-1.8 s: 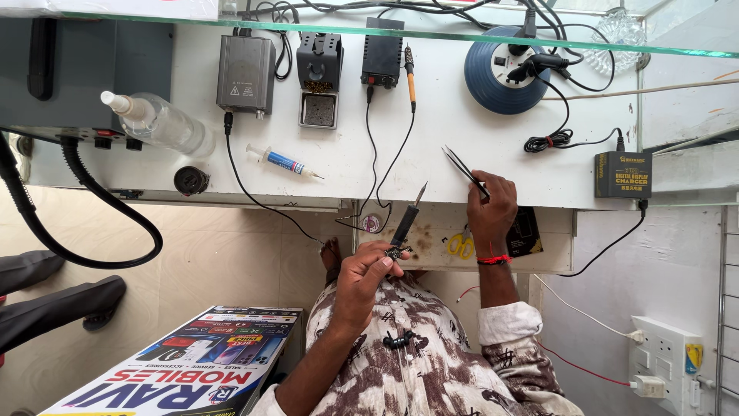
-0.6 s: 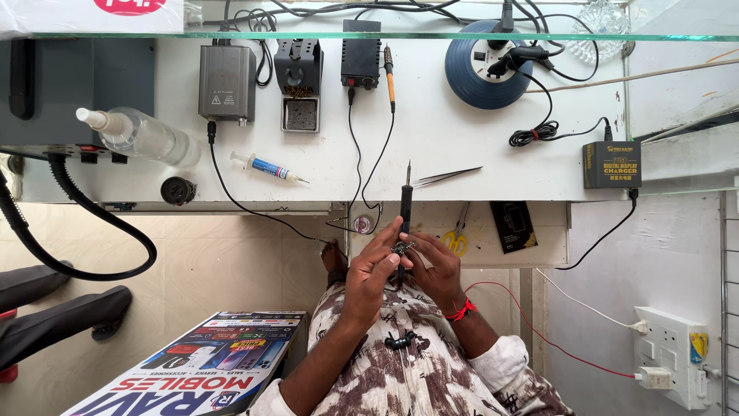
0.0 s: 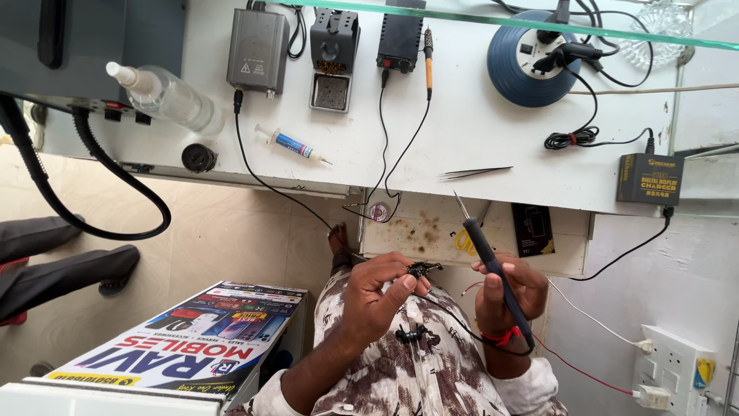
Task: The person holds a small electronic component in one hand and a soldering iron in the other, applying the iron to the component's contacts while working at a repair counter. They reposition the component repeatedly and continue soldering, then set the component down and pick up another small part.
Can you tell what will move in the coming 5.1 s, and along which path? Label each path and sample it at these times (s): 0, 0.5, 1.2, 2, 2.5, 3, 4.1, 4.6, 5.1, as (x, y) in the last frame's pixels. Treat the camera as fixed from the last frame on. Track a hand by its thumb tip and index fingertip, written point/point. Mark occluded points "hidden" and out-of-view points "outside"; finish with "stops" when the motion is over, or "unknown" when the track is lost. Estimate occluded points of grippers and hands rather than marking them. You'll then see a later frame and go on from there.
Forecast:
black-handled soldering iron: (491, 265) (493, 270) (506, 278) (484, 308) (479, 308) (476, 306) (470, 255) (489, 274) (502, 313)
small black circuit board: (421, 269) (424, 284) (423, 271) (430, 241) (425, 242) (424, 241) (411, 201) (427, 214) (434, 244)
left hand: (412, 279)/(423, 288) (417, 295)/(423, 300) (415, 280)/(423, 289) (423, 250)/(426, 259) (420, 251)/(423, 260) (416, 249)/(422, 261) (408, 207)/(417, 220) (419, 222)/(425, 234) (425, 252)/(429, 263)
right hand: (494, 277)/(510, 268) (500, 288)/(507, 272) (504, 291)/(520, 283) (482, 315)/(494, 299) (477, 312)/(487, 298) (474, 309)/(485, 297) (463, 255)/(475, 244) (484, 282)/(497, 270) (508, 329)/(521, 312)

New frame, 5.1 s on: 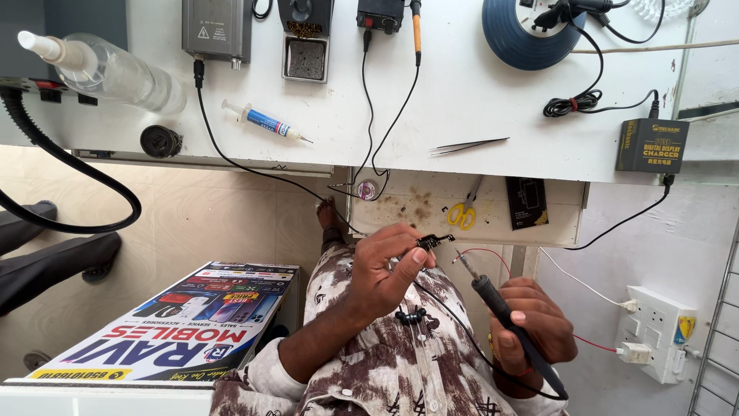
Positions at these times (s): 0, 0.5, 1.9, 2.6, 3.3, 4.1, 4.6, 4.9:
black-handled soldering iron: (503, 312) (491, 297) (457, 225) (456, 222) (486, 227) (492, 235) (525, 322) (510, 328)
small black circuit board: (431, 242) (428, 230) (402, 168) (403, 173) (438, 288) (442, 293) (432, 264) (429, 269)
left hand: (421, 251)/(426, 261) (420, 239)/(426, 251) (399, 178)/(409, 187) (398, 183)/(408, 196) (428, 303)/(419, 325) (431, 308)/(417, 326) (426, 280)/(420, 297) (422, 286)/(417, 302)
right hand: (511, 329)/(524, 310) (491, 307)/(504, 288) (448, 223)/(456, 214) (449, 221)/(456, 212) (482, 226)/(490, 215) (491, 239)/(498, 226) (531, 342)/(546, 311) (514, 344)/(527, 314)

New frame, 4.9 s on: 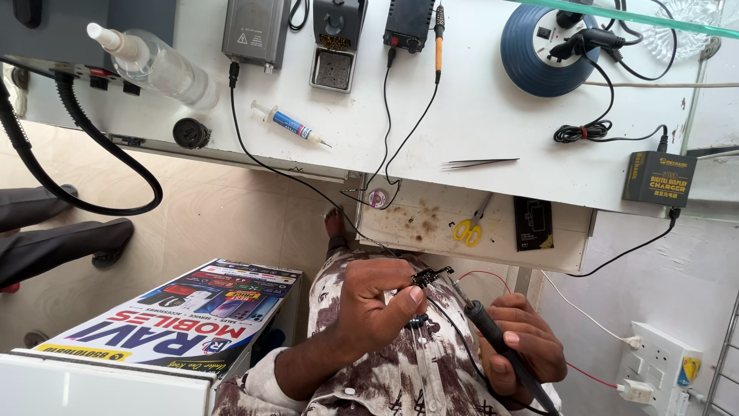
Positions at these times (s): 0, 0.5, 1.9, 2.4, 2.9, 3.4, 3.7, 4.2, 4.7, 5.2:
right hand: (502, 358)/(517, 330) (501, 362)/(517, 335) (499, 362)/(513, 333) (496, 363)/(511, 338) (492, 358)/(506, 332) (493, 353)/(506, 326) (494, 354)/(508, 325) (493, 351)/(507, 323) (493, 346)/(506, 319) (494, 342)/(507, 316)

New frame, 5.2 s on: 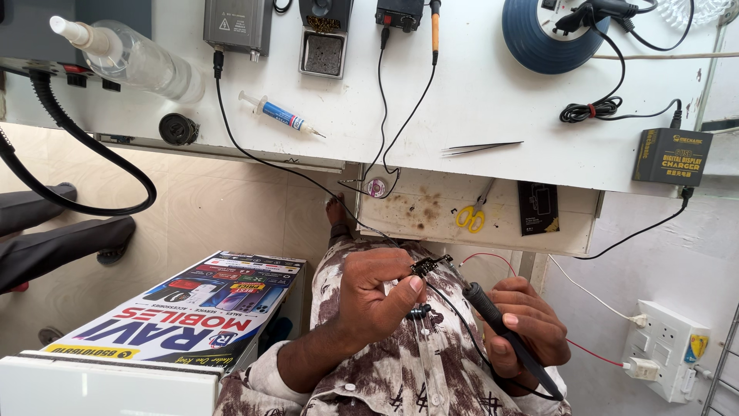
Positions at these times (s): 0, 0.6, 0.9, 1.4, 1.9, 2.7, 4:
small black circuit board: (425, 266) (423, 264) (421, 263) (420, 264) (420, 263) (419, 266) (407, 263)
left hand: (416, 280)/(415, 297) (414, 277)/(414, 294) (413, 276)/(413, 293) (411, 276)/(413, 293) (411, 275)/(412, 293) (410, 279)/(411, 297) (397, 279)/(400, 293)

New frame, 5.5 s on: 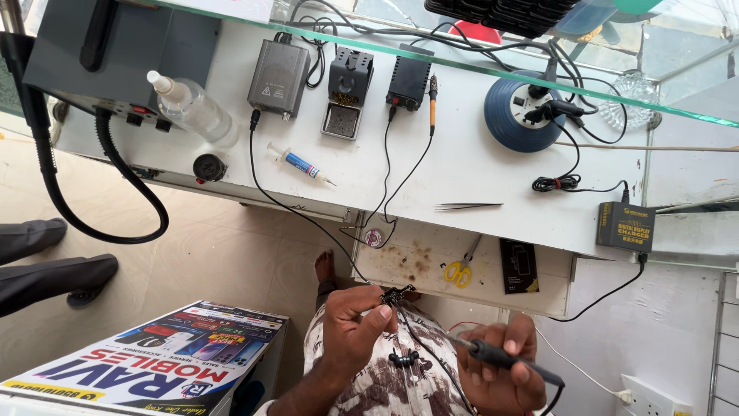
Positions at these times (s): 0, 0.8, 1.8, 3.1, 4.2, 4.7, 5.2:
black-handled soldering iron: (506, 361) (496, 389) (489, 396) (482, 378) stops
small black circuit board: (395, 296) (418, 317) (423, 326) (416, 313) stops
left hand: (388, 307)/(392, 325) (408, 332)/(407, 351) (411, 338)/(405, 347) (402, 326)/(403, 334) (402, 318)/(401, 327) (402, 317)/(395, 327) (403, 320)/(402, 328)
right hand: (522, 369)/(513, 350) (501, 411)/(516, 376) (491, 398)/(510, 385) (483, 385)/(505, 372) (486, 380)/(502, 366) stops

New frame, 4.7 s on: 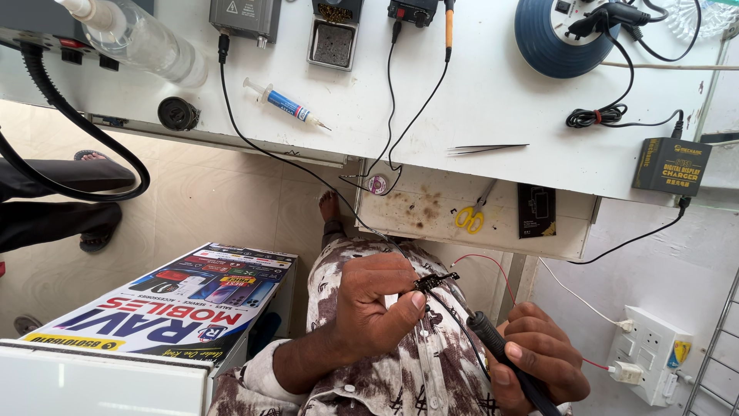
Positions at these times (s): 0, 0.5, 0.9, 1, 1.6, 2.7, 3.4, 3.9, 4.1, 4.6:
black-handled soldering iron: (503, 352) (506, 353) (506, 361) (513, 365) (510, 366) (508, 368) (503, 363) (514, 373) (509, 370) (504, 368)
small black circuit board: (431, 282) (432, 286) (431, 288) (431, 292) (435, 299) (434, 300) (432, 300) stops
left hand: (417, 298)/(409, 305) (419, 301)/(417, 307) (416, 305)/(415, 306) (418, 306)/(414, 310) (421, 316)/(418, 316) (418, 316)/(413, 316) (418, 318)/(409, 318) (415, 316)/(406, 318) stops
right hand: (505, 360)/(527, 347) (510, 359)/(532, 347) (512, 369)/(534, 360) (521, 373)/(540, 366) (516, 372)/(536, 364) (516, 376)/(537, 368) (504, 372)/(527, 363) (521, 380)/(541, 375) (517, 379)/(537, 372) (512, 378)/(530, 367)

